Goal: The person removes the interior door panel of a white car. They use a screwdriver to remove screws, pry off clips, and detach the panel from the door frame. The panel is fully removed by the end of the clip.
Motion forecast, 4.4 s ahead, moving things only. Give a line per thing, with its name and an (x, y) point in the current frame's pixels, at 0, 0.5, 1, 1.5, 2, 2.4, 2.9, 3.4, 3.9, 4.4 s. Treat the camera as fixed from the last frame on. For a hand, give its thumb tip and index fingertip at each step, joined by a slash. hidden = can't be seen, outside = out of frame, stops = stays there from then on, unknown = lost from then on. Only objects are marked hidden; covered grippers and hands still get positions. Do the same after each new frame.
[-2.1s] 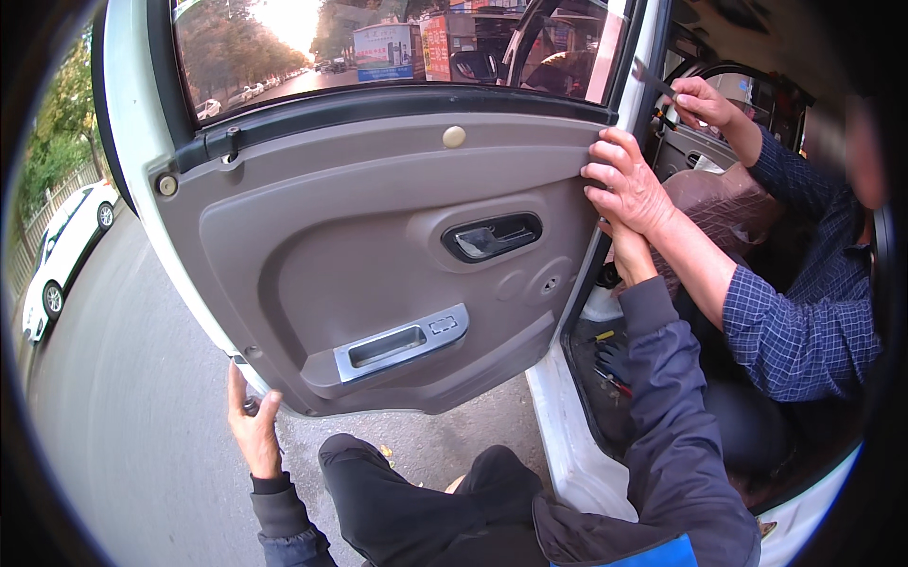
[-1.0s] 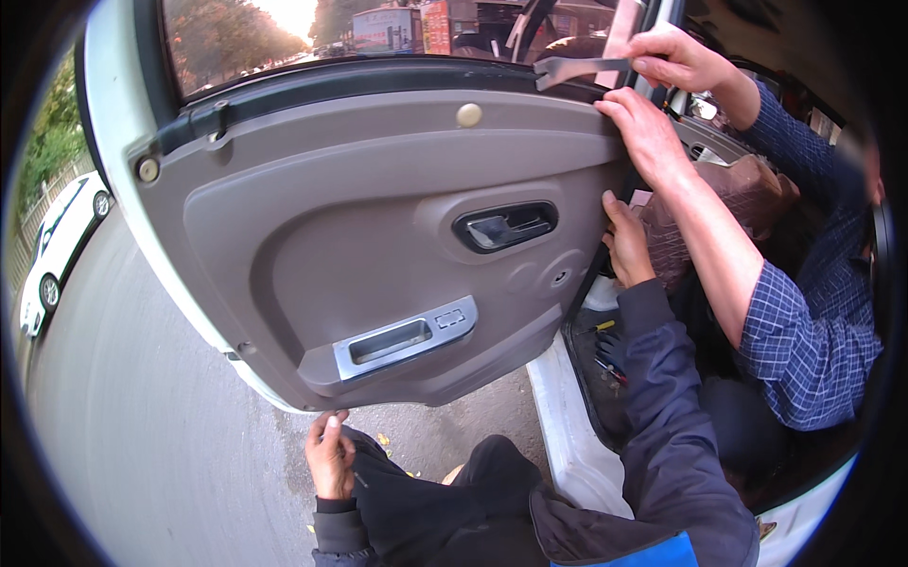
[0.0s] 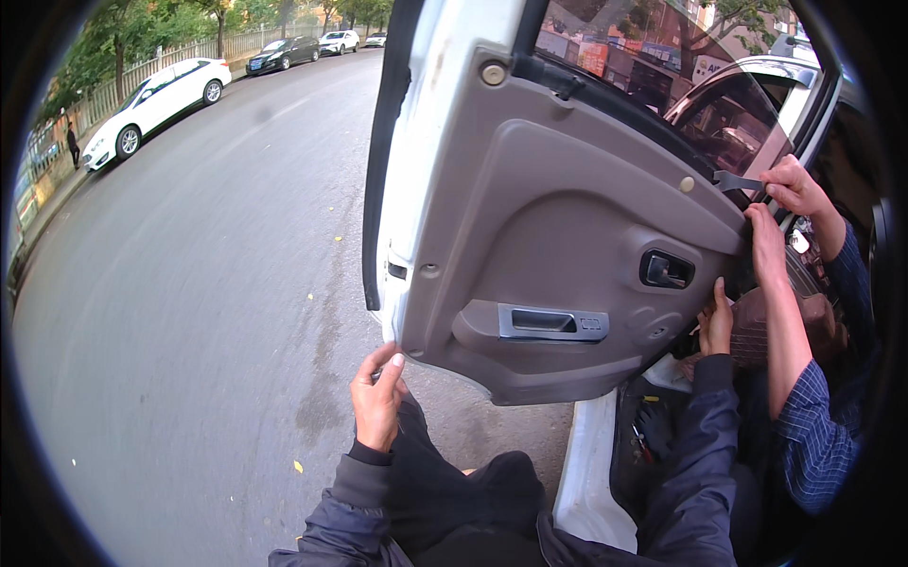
grey interior door panel: (560, 241) (569, 244) (575, 248) stops
screwdriver with dark handle: (408, 395) (369, 328) (391, 340) (322, 266) (333, 297) (329, 299) stops
left hand: (398, 359)/(397, 347) (408, 312)/(399, 276) (436, 329)/(413, 269) (366, 251)/(345, 214) (381, 299)/(347, 240) (375, 304)/(344, 242) (370, 307)/(333, 245) stops
right hand: (720, 282)/(706, 281) (717, 280)/(705, 277) (708, 291)/(708, 294) (659, 339)/(658, 336) (629, 332)/(644, 316) (666, 331)/(680, 309) (685, 312)/(699, 296) (743, 213)/(736, 215) stops

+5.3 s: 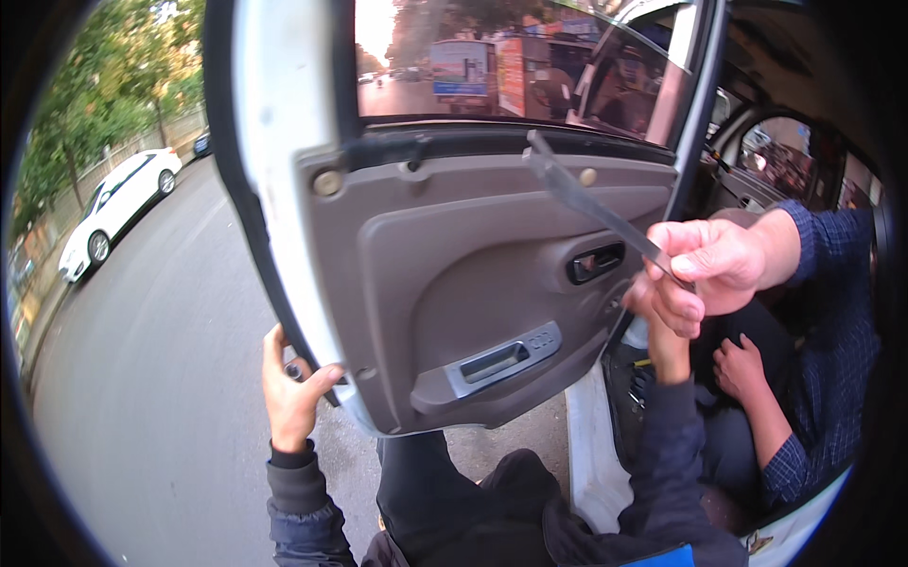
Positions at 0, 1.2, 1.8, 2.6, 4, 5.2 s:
metal forked pry tool: (610, 220) (328, 38) (140, 243) (211, 266) (217, 257) (240, 263)
screwdriver with dark handle: (294, 371) (227, 392) (101, 359) (199, 350) hidden hidden
left hand: (339, 369)/(296, 322) (276, 365)/(246, 315) (93, 266)/(118, 220) (160, 292)/(189, 255) (185, 274)/(198, 310) (206, 295)/(222, 326)
right hand: (631, 270)/(586, 260) (222, 119)/(262, 94) (240, 238)/(207, 169) (456, 167)/(465, 102) (286, 1)/outside (349, 177)/(339, 163)

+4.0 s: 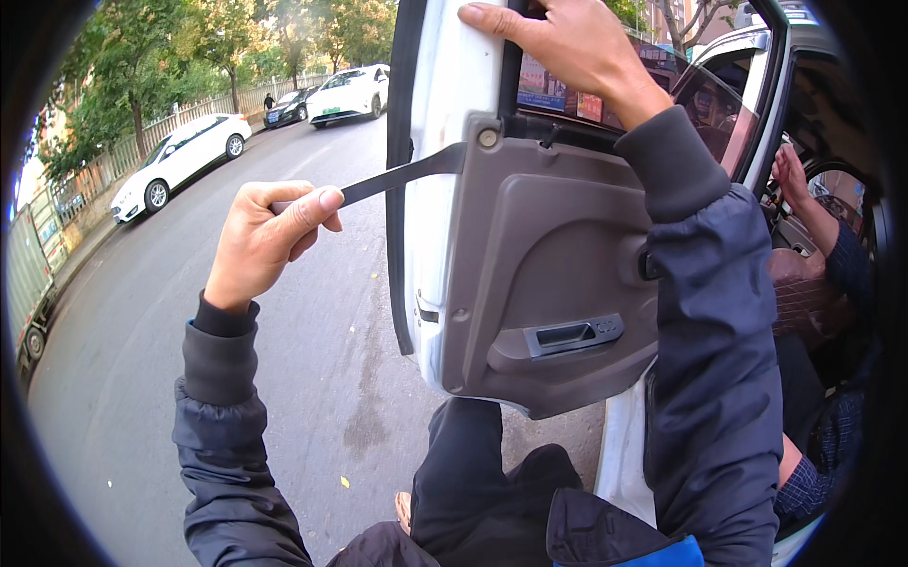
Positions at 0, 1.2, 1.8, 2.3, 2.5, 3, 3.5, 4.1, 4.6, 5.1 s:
metal forked pry tool: (366, 189) (380, 200) (341, 284) (418, 419) (446, 428) (548, 431) (636, 398) (631, 410) (644, 379) (724, 229)
beige plastic push clip: (488, 137) (484, 144) (630, 245) hidden hidden hidden hidden hidden hidden hidden
left hand: (342, 192)/(337, 229) (350, 217)/(349, 251) (289, 332)/(299, 335) (392, 422)/(401, 448) (413, 426)/(416, 444) (515, 435)/(516, 459) (489, 393)/(487, 375) (492, 263)/(455, 229) (478, 271)/(447, 239) (475, 300)/(444, 286)
right hand: (474, 7)/(511, 3) (497, 149)/(495, 137) (638, 248)/(635, 232) (658, 432)/(660, 426) (670, 434)/(676, 431) (577, 451)/(563, 439) (624, 407)/(600, 423) (633, 415)/(607, 439) (655, 380)/(620, 402) (736, 247)/(728, 242)

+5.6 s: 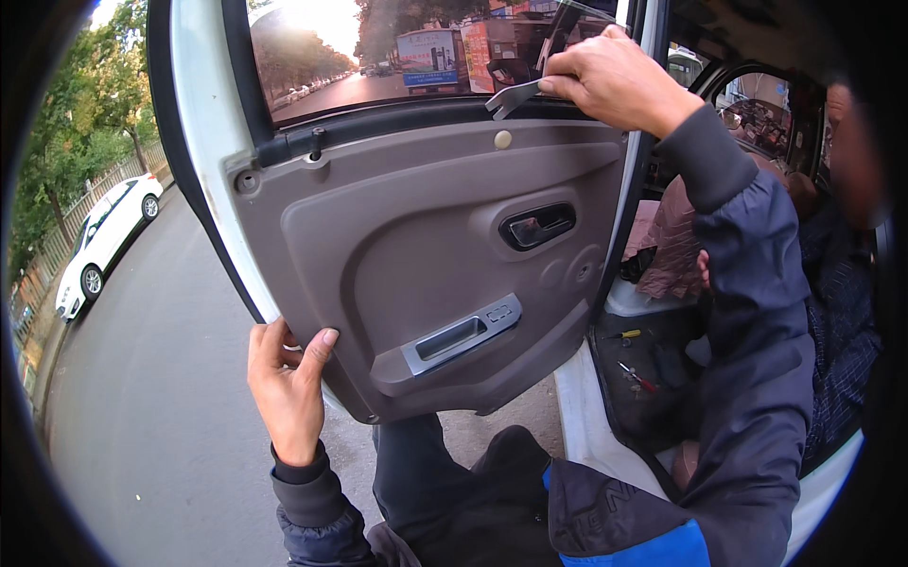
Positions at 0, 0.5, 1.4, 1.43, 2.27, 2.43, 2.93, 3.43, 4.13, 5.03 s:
metal forked pry tool: (531, 91) (521, 80) (514, 87) (514, 86) (554, 71) (542, 70) (508, 71) (496, 78) (488, 81) (483, 84)
left hand: (330, 334)/(304, 325) (287, 306)/(285, 288) (291, 310)/(285, 291) (290, 310)/(284, 291) (287, 305)/(285, 290) (285, 305)/(284, 291) (285, 308)/(284, 293) (287, 310)/(287, 299) (285, 310)/(289, 304) (288, 317)/(286, 301)
right hand: (548, 81)/(557, 79) (536, 83)/(549, 71) (521, 88)/(543, 77) (518, 89)/(543, 76) outside outside outside outside outside (456, 12)/outside

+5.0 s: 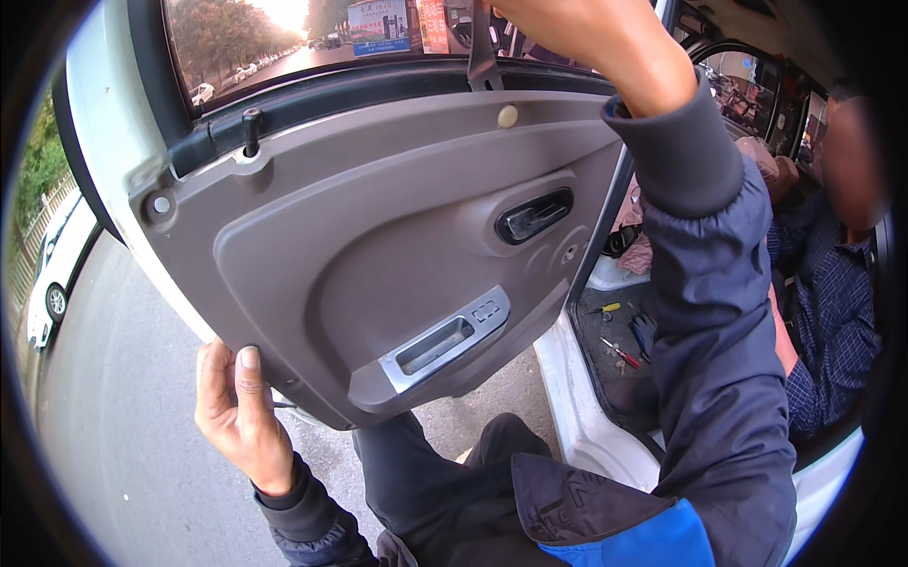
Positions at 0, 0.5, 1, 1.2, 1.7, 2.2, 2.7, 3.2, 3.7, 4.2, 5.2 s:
grey interior door panel: (394, 255) (392, 253) (388, 253) (394, 253) (389, 254) (392, 262) (389, 263) (389, 255) (389, 248) (442, 260) (412, 239)
metal forked pry tool: (482, 40) (484, 39) (459, 38) (463, 40) (472, 47) (585, 49) (679, 53) (580, 127) (635, 151) (565, 415) (608, 199)
screwdriver with dark handle: (281, 405) (275, 403) (272, 399) (274, 402) (272, 398) (277, 401) (275, 393) (278, 401) (276, 396) (265, 404) (287, 442)
beige plastic push clip: (508, 116) (508, 116) (508, 116) (508, 116) (508, 116) (508, 116) (508, 116) (508, 116) (588, 145) hidden hidden
left hand: (245, 353)/(240, 332) (249, 357)/(244, 342) (247, 354)/(244, 338) (246, 353)/(241, 336) (247, 352)/(239, 330) (251, 358)/(248, 343) (249, 354)/(250, 344) (243, 352)/(246, 343) (234, 347)/(240, 340) (213, 352)/(207, 338) (255, 375)/(246, 354)
right hand: outside outside outside outside outside (591, 12)/outside outside (529, 145)/(540, 138) (589, 165)/(591, 164) (573, 364)/(568, 370) (587, 197)/(586, 193)

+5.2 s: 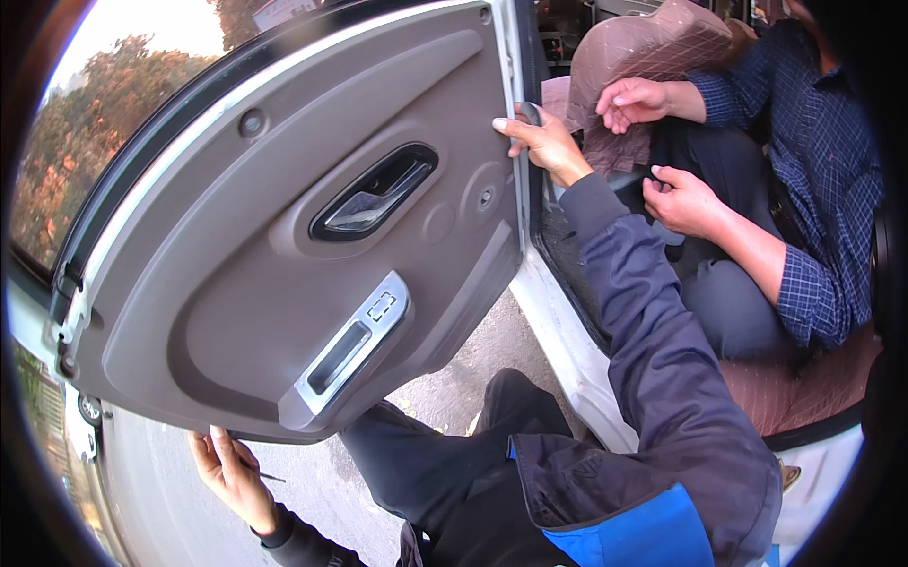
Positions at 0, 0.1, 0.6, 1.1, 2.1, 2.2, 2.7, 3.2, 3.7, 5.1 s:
grey interior door panel: (312, 241) (311, 241) (310, 244) (310, 244) (321, 234) (320, 233) (301, 246) (321, 242) (324, 243) (279, 249)
metal forked pry tool: (529, 115) (525, 116) (532, 116) (530, 108) (531, 99) (530, 97) (533, 102) (525, 92) (522, 102) (544, 91)
left hand: (211, 425)/(203, 407) (209, 424)/(205, 409) (204, 421)/(204, 408) (202, 424)/(208, 418) (195, 428)/(205, 426) (195, 430)/(206, 429) (203, 430)/(211, 424) (194, 432)/(202, 422) (193, 431)/(202, 424) (205, 447)/(202, 431)
right hand: (498, 122)/(503, 116) (497, 123)/(500, 121) (493, 123)/(506, 117) (494, 116)/(509, 118) (488, 107)/(506, 107) (488, 107)/(504, 105) (492, 111)/(507, 107) (482, 102)/(497, 96) (480, 109)/(495, 103) (515, 92)/(527, 99)

